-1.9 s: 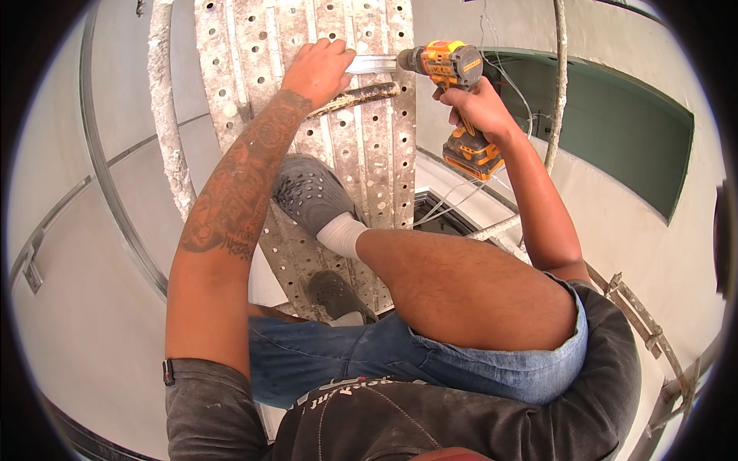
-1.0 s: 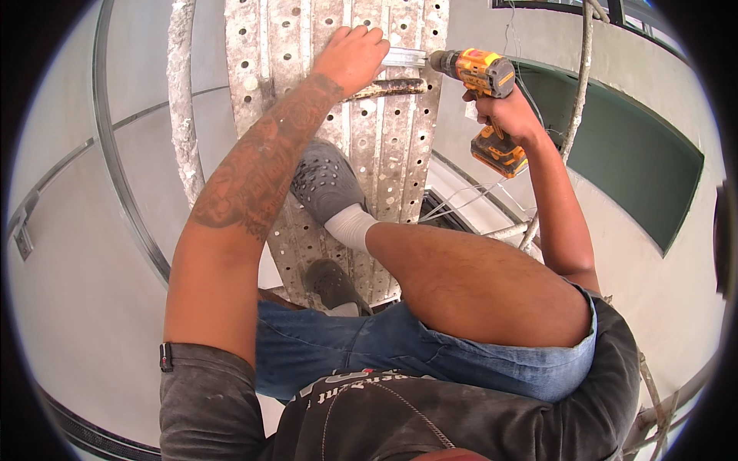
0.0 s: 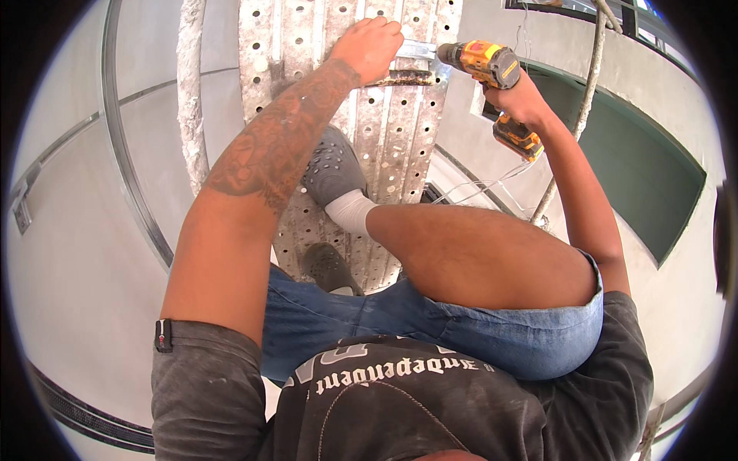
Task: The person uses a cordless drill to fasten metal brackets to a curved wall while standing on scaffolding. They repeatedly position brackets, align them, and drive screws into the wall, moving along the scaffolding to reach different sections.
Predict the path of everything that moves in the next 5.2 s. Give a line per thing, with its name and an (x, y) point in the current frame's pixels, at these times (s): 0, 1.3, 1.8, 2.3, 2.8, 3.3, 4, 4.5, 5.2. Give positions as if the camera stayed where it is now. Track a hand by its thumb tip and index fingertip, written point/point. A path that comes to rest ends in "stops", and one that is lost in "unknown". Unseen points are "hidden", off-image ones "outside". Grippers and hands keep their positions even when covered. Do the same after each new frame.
left hand: (384, 60)/(391, 45) (385, 50)/(392, 48) (384, 53)/(392, 49) (385, 51)/(393, 48) (388, 48)/(393, 47) (390, 52)/(394, 45) (389, 49)/(392, 44) (394, 50)/(395, 47) (396, 47)/(398, 43)

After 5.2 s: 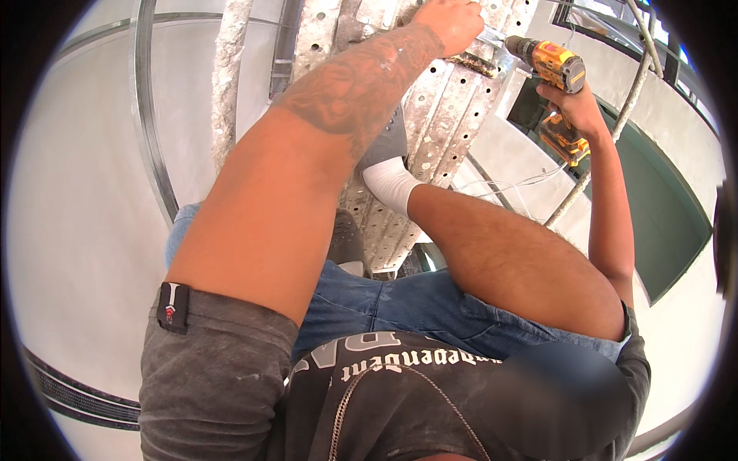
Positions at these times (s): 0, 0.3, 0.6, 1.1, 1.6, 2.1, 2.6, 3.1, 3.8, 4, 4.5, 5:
yellow cordless drill: (557, 70) (555, 70) (557, 71) (559, 70) (573, 75) (564, 70) stops
right hand: (539, 87)/(541, 76) (535, 84)/(537, 73) (540, 81)/(541, 74) (540, 81)/(542, 77) (553, 85)/(553, 79) (547, 79)/(545, 76) stops

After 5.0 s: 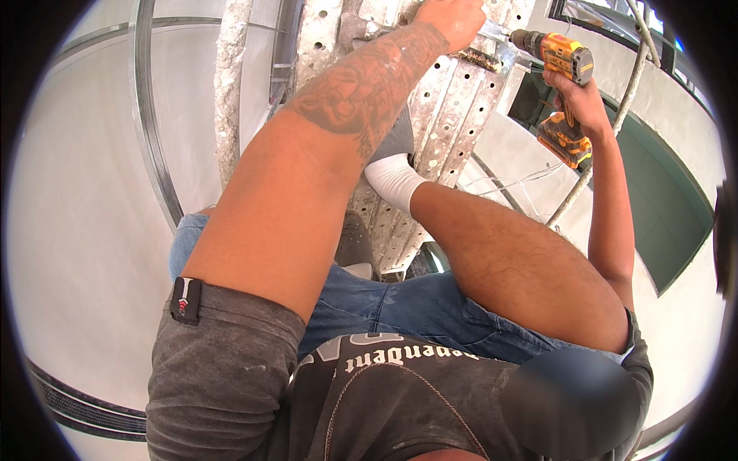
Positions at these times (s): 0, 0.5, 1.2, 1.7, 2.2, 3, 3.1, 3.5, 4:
yellow cordless drill: (565, 61) (560, 61) (563, 62) (567, 64) (565, 72) outside stops
silver metal bracket: (494, 30) (493, 31) (493, 31) (494, 32) (480, 2) outside outside (433, 8) (434, 5)
left hand: (467, 20)/(469, 19) (468, 20)/(470, 19) (467, 20)/(469, 18) (470, 21)/(471, 19) (462, 14)/(457, 13) (387, 5)/outside (392, 7)/outside (417, 29)/(412, 3) (417, 28)/(412, 3)
right hand: (547, 74)/(545, 71) (545, 76)/(544, 70) (545, 76)/(543, 72) (549, 77)/(548, 73) (543, 87)/(554, 68) outside outside outside/(474, 1) outside

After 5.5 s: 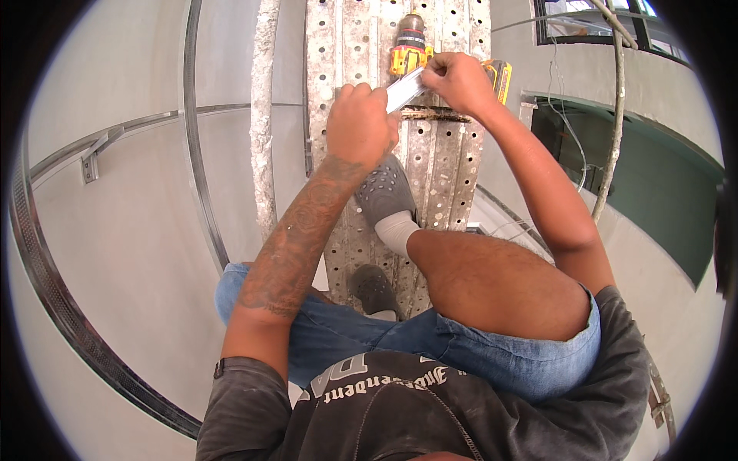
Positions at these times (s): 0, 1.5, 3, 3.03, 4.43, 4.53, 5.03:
yellow cordless drill: (415, 61) (415, 61) (486, 78) (504, 86) (523, 100) (520, 96) (509, 87)
silver metal bracket: (402, 91) (342, 73) (355, 50) (371, 50) (457, 80) stops
left hand: (393, 116)/(382, 103) (329, 106)/(315, 81) (347, 72)/(333, 54) (361, 72)/(350, 52) (436, 82)/(439, 75) stops
right hand: (422, 77)/(430, 79) (414, 4)/(414, 8) (480, 88)/(488, 54) (495, 94)/(507, 61) (512, 123)/(508, 115) (512, 121)/(509, 116) (509, 114)/(509, 113)

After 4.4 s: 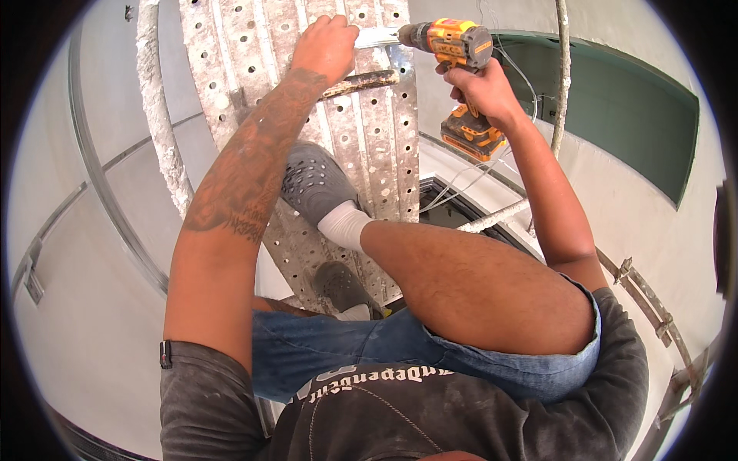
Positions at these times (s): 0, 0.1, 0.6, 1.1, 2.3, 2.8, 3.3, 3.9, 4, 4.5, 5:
yellow cordless drill: (460, 53) (458, 48) (447, 39) (431, 22) (434, 23) (432, 24) (435, 25) stops
right hand: (447, 74)/(441, 65) (448, 71)/(442, 65) (442, 64)/(442, 62) (458, 50)/(440, 37) (452, 48)/(443, 36) (455, 47)/(448, 35) (454, 46)/(448, 32) stops

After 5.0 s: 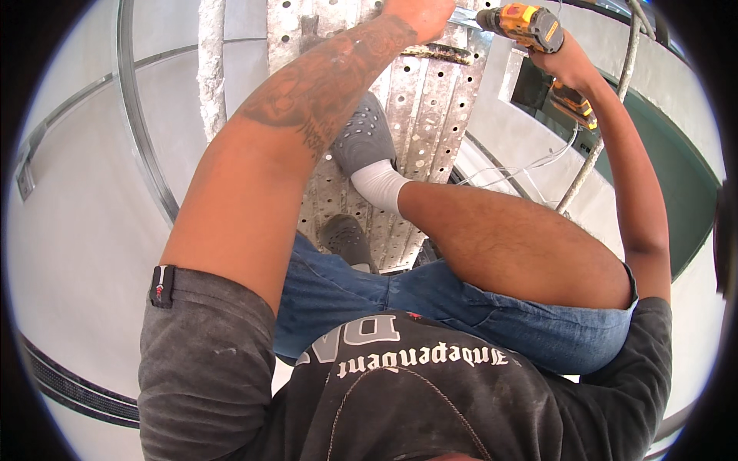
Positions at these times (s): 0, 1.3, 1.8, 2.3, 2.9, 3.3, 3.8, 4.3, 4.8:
yellow cordless drill: (533, 31) (535, 32) (535, 32) (537, 28) (538, 32) (538, 33) (559, 37) (543, 40) (544, 42)
right hand: (535, 54)/(526, 34) (535, 55)/(527, 34) (537, 55)/(531, 34) (527, 53)/(527, 39) (519, 50)/(525, 47) (516, 51)/(523, 51) (533, 49)/(533, 47) (520, 51)/(520, 51) (521, 54)/(521, 52)

